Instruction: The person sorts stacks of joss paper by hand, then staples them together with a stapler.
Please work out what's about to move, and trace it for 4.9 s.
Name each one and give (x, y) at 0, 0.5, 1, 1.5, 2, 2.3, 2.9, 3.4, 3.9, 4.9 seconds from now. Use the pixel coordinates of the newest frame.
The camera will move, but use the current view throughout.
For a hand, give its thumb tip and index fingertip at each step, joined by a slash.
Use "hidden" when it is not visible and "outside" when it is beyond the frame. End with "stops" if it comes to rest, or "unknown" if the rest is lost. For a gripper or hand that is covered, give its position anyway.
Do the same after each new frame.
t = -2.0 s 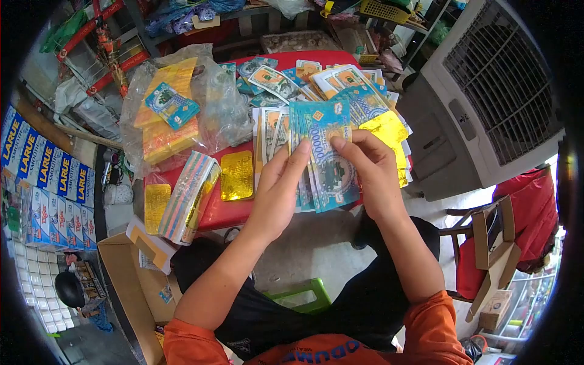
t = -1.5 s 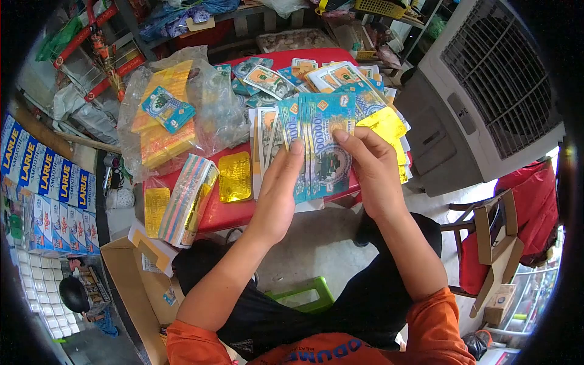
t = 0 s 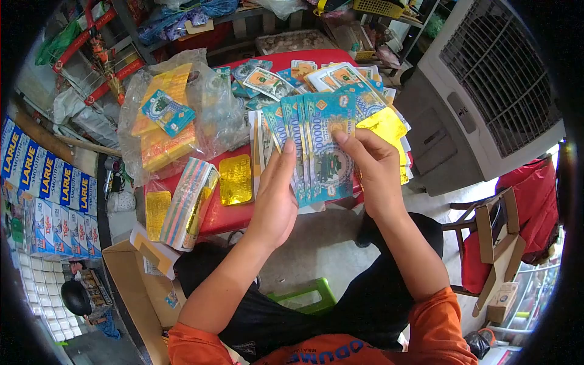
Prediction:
left hand: (285, 142)/(306, 132) (288, 147)/(308, 134) (290, 144)/(310, 133) (293, 148)/(312, 138) (296, 149)/(314, 139) (299, 150)/(314, 138) (299, 151)/(313, 140) (303, 153)/(315, 144) (299, 150)/(311, 140) (310, 156)/(317, 141)

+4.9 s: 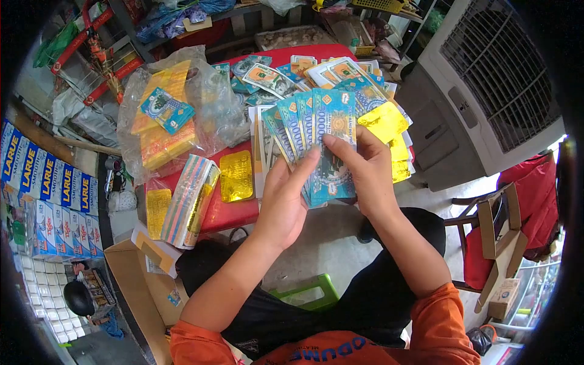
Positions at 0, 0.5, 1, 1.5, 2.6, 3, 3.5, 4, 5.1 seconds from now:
fan of blue joss banknotes: (316, 140) (327, 139) (346, 130) (332, 146) (357, 124) (362, 128) (368, 142) (379, 138) (360, 165)
gold foil joss card: (236, 176) (236, 176) (236, 176) (236, 176) (236, 176) (236, 176) (240, 175) (242, 191) (298, 152)
left hand: (311, 150)/(318, 136) (321, 161)/(320, 137) (312, 150)/(314, 137) (306, 153)/(307, 136) (220, 150)/(232, 139) (248, 191)/(243, 180) (242, 205)/(231, 178) (234, 215)/(224, 189) (311, 192)/(311, 165)
right hand: (330, 142)/(329, 131) (335, 144)/(329, 136) (356, 134)/(348, 126) (341, 152)/(332, 144) (367, 127)/(363, 118) (371, 131)/(365, 128) (381, 146)/(371, 138) (395, 144)/(385, 135) (371, 164)/(352, 155)

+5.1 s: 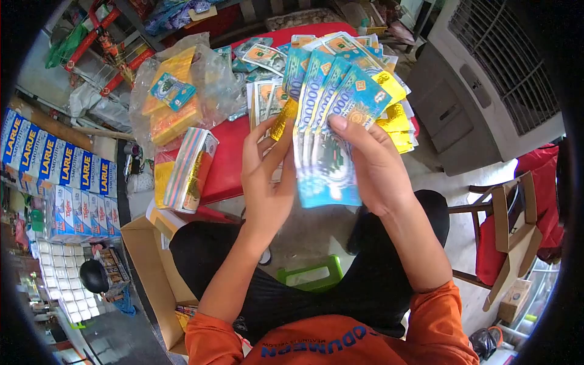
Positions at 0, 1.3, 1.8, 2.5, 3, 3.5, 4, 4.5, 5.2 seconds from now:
fan of blue joss banknotes: (330, 120) (328, 142) (333, 153) (350, 162) (344, 119) (368, 92) (351, 99) stops
gold foil joss card: (286, 119) hidden (307, 180) (308, 170) (314, 174) (335, 169) (334, 164) (332, 164) (329, 162)
left hand: (294, 156)/(292, 128) (299, 174)/(293, 145) (297, 181)/(295, 144) (300, 184)/(309, 147) (308, 181)/(302, 165) (306, 177)/(304, 170) (310, 171)/(301, 165) (308, 168)/(296, 142) (304, 165)/(299, 153)
right hand: (339, 118)/(324, 112) (337, 146)/(327, 141) (342, 163)/(330, 151) (364, 167)/(342, 149) (354, 119)/(334, 117) (383, 94)/(376, 86) (361, 110)/(353, 104) (357, 116)/(347, 107) (353, 116)/(349, 116)

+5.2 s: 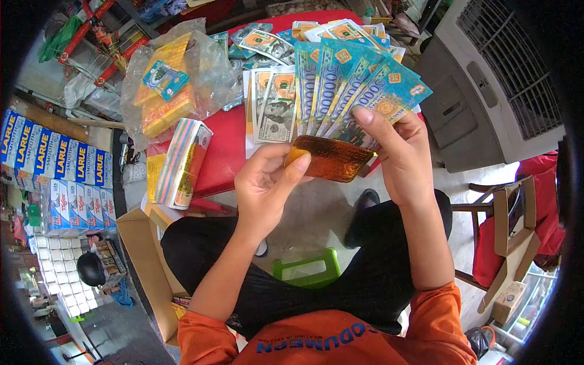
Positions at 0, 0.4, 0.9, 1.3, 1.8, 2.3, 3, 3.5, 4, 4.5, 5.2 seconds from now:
fan of blue joss banknotes: (354, 94) (350, 91) (348, 91) (344, 90) (339, 89) (336, 91) (368, 74) (397, 65) (421, 75) (421, 82) (417, 82)
gold foil joss card: (330, 159) (326, 155) (324, 154) (323, 151) (319, 151) (315, 149) (342, 137) (365, 121) (394, 133) (398, 137) (389, 140)
left hand: (303, 163)/(298, 149) (297, 160)/(291, 148) (295, 159)/(292, 145) (291, 156)/(293, 145) (287, 156)/(291, 146) (286, 152)/(289, 140) (295, 161)/(302, 160) (259, 115)/(245, 120) (285, 96)/(261, 63) (281, 94)/(267, 64) (276, 113)/(246, 120)
right hand: (360, 112)/(355, 111) (359, 114)/(354, 102) (358, 115)/(352, 105) (354, 116)/(346, 107) (349, 122)/(342, 106) (334, 142)/(330, 119) (366, 124)/(364, 100) (392, 111)/(388, 88) (419, 124)/(411, 100) (420, 128)/(410, 104) (414, 129)/(405, 102)

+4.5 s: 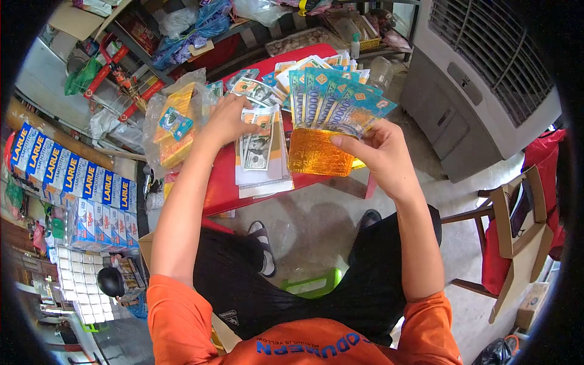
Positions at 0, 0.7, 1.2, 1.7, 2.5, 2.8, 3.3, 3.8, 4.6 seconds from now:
fan of blue joss banknotes: (336, 102) (332, 104) (327, 111) (309, 113) (279, 156) (276, 155) (281, 164) (263, 223) (261, 219)
gold foil joss card: (321, 152) (317, 156) (313, 160) (298, 164) (269, 206) (267, 201) (269, 198) (242, 211) hidden
stack of white joss paper topped with dollar notes: (262, 148) (260, 146) (258, 148) (258, 153) (241, 145) (241, 150) (246, 147) (255, 154) (247, 143)
left hand: (258, 131)/(247, 108) (256, 147)/(236, 154) (248, 151)/(246, 143) (242, 156)/(243, 142) (226, 162)/(218, 140) (224, 168)/(223, 145) (231, 173)/(226, 144) (225, 169)/(238, 152) (229, 171)/(228, 143)
right hand: (338, 141)/(333, 123) (334, 143)/(330, 123) (328, 148)/(327, 130) (310, 151)/(310, 133) (284, 197)/(278, 170) (284, 195)/(278, 172) (285, 187)/(280, 176) (258, 210)/(260, 198) (262, 205)/(256, 190)

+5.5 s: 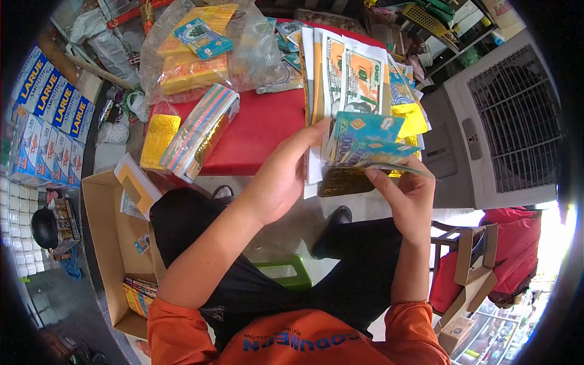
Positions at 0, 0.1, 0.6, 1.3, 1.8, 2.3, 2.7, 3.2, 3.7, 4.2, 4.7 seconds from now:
fan of blue joss banknotes: (370, 144) (369, 152) (368, 131) (350, 130) (315, 95) (311, 112) (313, 110) (317, 114) (319, 120) (323, 123) (317, 124)
gold foil joss card: (348, 181) (350, 185) (354, 187) (352, 191) (347, 156) (351, 162) (349, 164) (352, 167) stops
stack of white joss paper topped with dollar notes: (347, 99) (351, 101) (345, 84) (337, 87) (279, 60) (272, 72) (273, 73) (276, 73) (273, 81) (280, 83) (281, 89)
left hand: (314, 122)/(341, 121) (319, 125)/(345, 126) (317, 122)/(344, 126) (351, 162)/(348, 135) (329, 132)/(316, 103) (312, 119)/(311, 97) (310, 116)/(301, 91) (299, 114)/(296, 94) (270, 99)/(275, 82) (288, 101)/(268, 77) (308, 110)/(287, 86)
right hand: (373, 174)/(374, 159) (378, 173)/(381, 158) (374, 170)/(392, 139) (362, 168)/(434, 117) (352, 167)/(351, 141) (353, 167)/(348, 147) (347, 170)/(343, 150) (345, 173)/(342, 155) (346, 172)/(342, 155) (343, 169)/(337, 152) (341, 171)/(335, 154)

